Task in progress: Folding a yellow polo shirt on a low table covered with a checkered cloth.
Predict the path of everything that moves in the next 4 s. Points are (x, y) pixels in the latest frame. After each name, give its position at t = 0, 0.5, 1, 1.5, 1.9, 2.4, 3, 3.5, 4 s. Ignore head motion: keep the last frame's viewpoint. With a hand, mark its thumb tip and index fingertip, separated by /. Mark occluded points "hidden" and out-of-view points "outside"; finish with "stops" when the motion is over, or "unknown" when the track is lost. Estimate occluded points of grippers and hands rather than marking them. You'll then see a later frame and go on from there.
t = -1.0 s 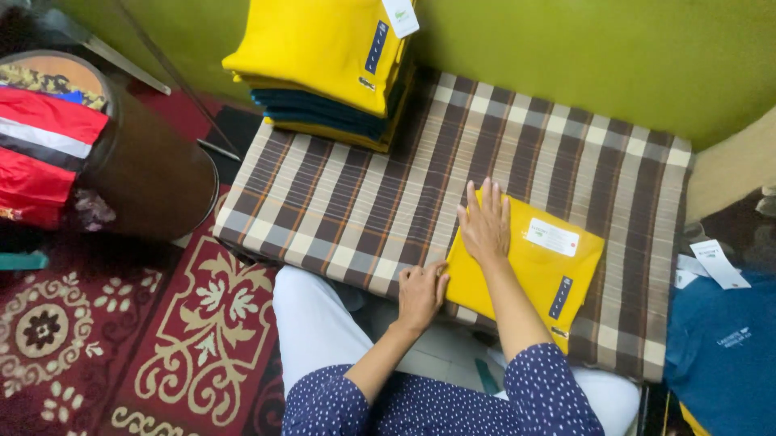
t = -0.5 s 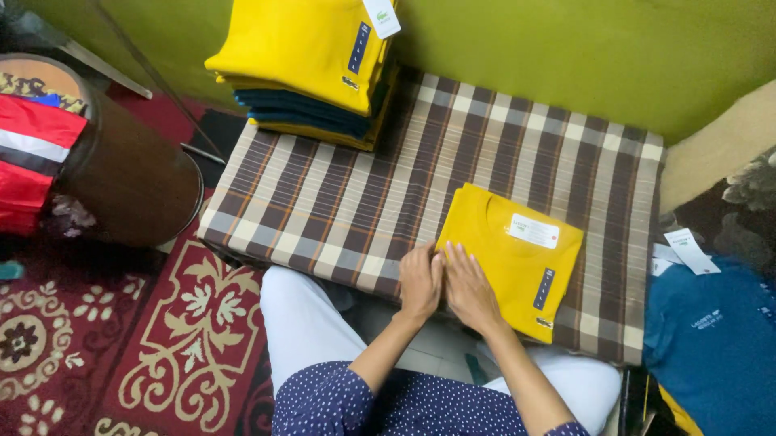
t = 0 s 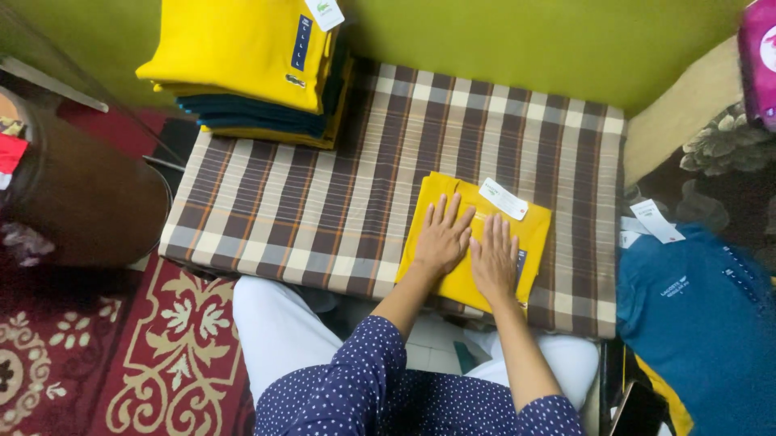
left hand: (468, 231)/(472, 209) (469, 225)/(473, 203) (467, 217)/(466, 195) (473, 231)/(474, 205) (470, 220)/(448, 194) (430, 246)/(414, 222) (411, 261)/(394, 242) (406, 268)/(399, 262) (397, 248)/(392, 230)
right hand: (473, 240)/(489, 218) (501, 246)/(524, 228) (483, 240)/(502, 220) (478, 234)/(490, 212) (482, 241)/(500, 222) (486, 261)/(504, 237) (424, 246)/(428, 218) (412, 199)/(424, 175) (397, 279)/(394, 249)

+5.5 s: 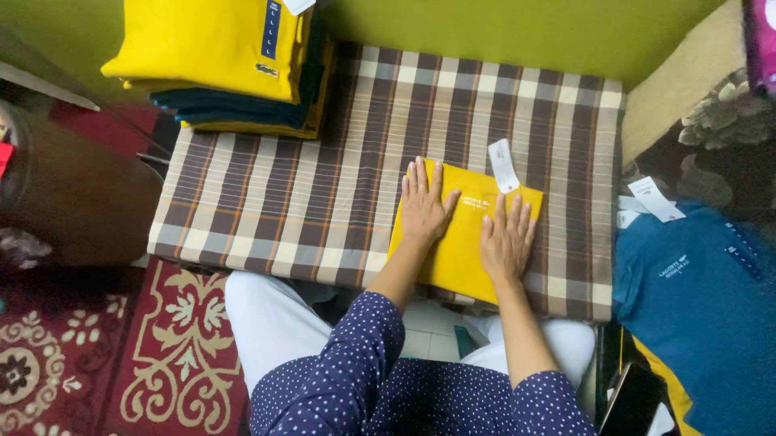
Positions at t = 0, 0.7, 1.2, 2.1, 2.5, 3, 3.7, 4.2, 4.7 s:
folded yellow polo shirt: (466, 233) (466, 233) (466, 233) (466, 233) (466, 233) (466, 233) (475, 234) (272, 29) (187, 18)
left hand: (457, 189)/(437, 163) (427, 250)/(411, 217) (411, 244)/(403, 216) (462, 218)/(452, 188) (458, 203)/(456, 180) (453, 211)/(448, 185) (421, 203)/(409, 210) outside outside
right hand: (486, 219)/(503, 195) (448, 214)/(461, 190) (407, 200)/(411, 173) (492, 213)/(511, 193) (479, 212)/(496, 189) (477, 224)/(492, 199) (518, 233)/(533, 236) (355, 27)/(358, 17) outside

